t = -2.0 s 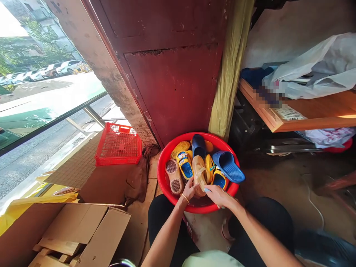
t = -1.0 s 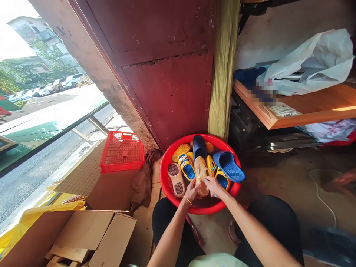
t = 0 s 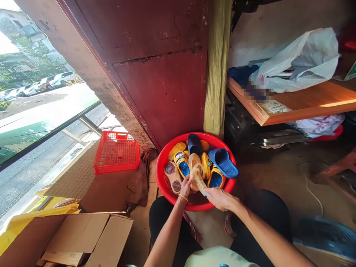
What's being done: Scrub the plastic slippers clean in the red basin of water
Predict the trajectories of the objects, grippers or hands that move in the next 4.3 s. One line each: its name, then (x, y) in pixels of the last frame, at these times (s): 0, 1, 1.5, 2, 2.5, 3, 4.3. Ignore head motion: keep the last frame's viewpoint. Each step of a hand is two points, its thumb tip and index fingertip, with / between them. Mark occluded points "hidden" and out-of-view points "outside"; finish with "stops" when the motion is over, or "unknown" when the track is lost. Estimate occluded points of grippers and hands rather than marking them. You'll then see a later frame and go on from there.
scrub brush with blue handle: (200, 183) (210, 181) (202, 174) (210, 166) (208, 164) (204, 176) (216, 160)
beige plastic slipper: (195, 169) (196, 169) (194, 171) (195, 172) (196, 171) (195, 169) (176, 153)
left hand: (193, 178)/(192, 175) (197, 182)/(186, 172) (195, 182)/(184, 172) (195, 183)/(186, 172) (193, 182)/(186, 173) (193, 183)/(187, 174) (169, 157)/(165, 156)
right hand: (208, 195)/(203, 195) (225, 195)/(218, 189) (214, 180)/(208, 176) (223, 178)/(215, 174) (219, 177)/(214, 171) (216, 186)/(210, 178) (220, 175)/(218, 170)

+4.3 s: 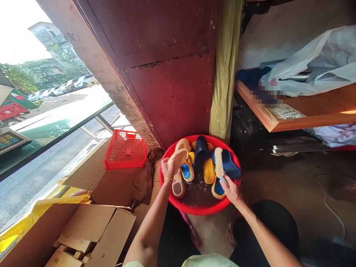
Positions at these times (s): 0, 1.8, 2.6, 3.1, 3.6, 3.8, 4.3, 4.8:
scrub brush with blue handle: (219, 165) (199, 176) (193, 186) (194, 183) (205, 166) (205, 166) (207, 161) (204, 167)
yellow and blue child's slipper: (187, 170) (188, 173) (188, 175) (187, 176) (191, 173) (190, 176) (194, 177) (191, 173)
left hand: (172, 159)/(169, 157) (195, 183)/(190, 178) unknown
right hand: (223, 180)/(222, 175) (207, 190)/(203, 181) (203, 200)/(196, 189) (206, 198)/(198, 187) (211, 178)/(207, 170) (211, 181)/(207, 173) (213, 177)/(211, 168) unknown

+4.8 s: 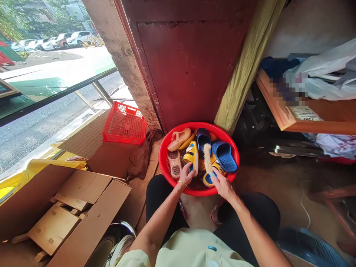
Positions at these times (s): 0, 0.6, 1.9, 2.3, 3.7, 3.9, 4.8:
scrub brush with blue handle: (205, 155) (201, 162) (206, 161) (208, 164) (215, 159) (197, 159) (201, 152)
yellow and blue child's slipper: (192, 158) (193, 160) (198, 159) (196, 162) (191, 142) stops
yellow and blue child's slipper: hidden hidden hidden hidden (199, 156) (193, 160) (186, 160)
left hand: (195, 172)/(193, 165) (198, 178)/(200, 169) (199, 175)/(200, 173) (196, 171)/(192, 165) (193, 164)/(192, 157) (190, 166)/(190, 158) (179, 161)/(187, 161)

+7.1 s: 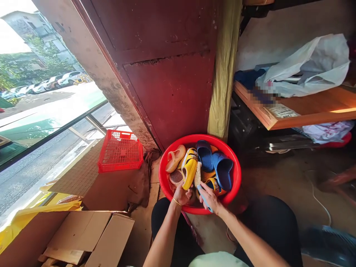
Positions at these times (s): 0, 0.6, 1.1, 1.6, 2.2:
scrub brush with blue handle: (199, 180) (196, 186) (216, 171) (211, 170) (209, 171)
beige plastic slipper: (176, 177) (176, 177) (176, 177) (186, 193) (184, 185)
yellow and blue child's slipper: (189, 172) (189, 169) (198, 150) (195, 166) (195, 166)
left hand: (187, 181)/(190, 182) (185, 179)/(188, 183) (195, 156)/(191, 152) (192, 182)/(184, 175) (186, 179)/(178, 171)
right hand: (199, 189)/(197, 183) (199, 193)/(196, 188) (218, 184)/(216, 179) (214, 185)/(213, 179) (212, 188)/(210, 180)

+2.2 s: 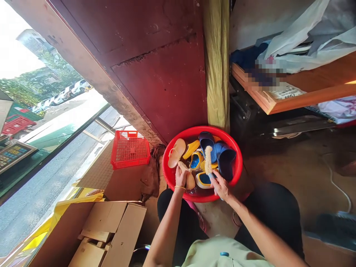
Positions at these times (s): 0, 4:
scrub brush with blue handle: (209, 162) (188, 174)
beige plastic slipper: (187, 177) (185, 167)
right hand: (212, 178)/(211, 171) (196, 185)/(190, 179)

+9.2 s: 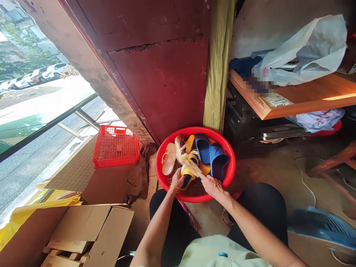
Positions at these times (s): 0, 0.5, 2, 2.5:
scrub brush with blue handle: (192, 168) (197, 165) (193, 181) (199, 187)
yellow and blue child's slipper: (188, 173) (189, 176) (184, 166) (184, 168)
left hand: (186, 175)/(186, 170) (188, 171)/(189, 171) (185, 168)/(184, 165) (184, 169)/(183, 166)
right hand: (204, 181)/(199, 172) (209, 180)/(204, 170) (202, 191)/(196, 183) (213, 197)/(203, 192)

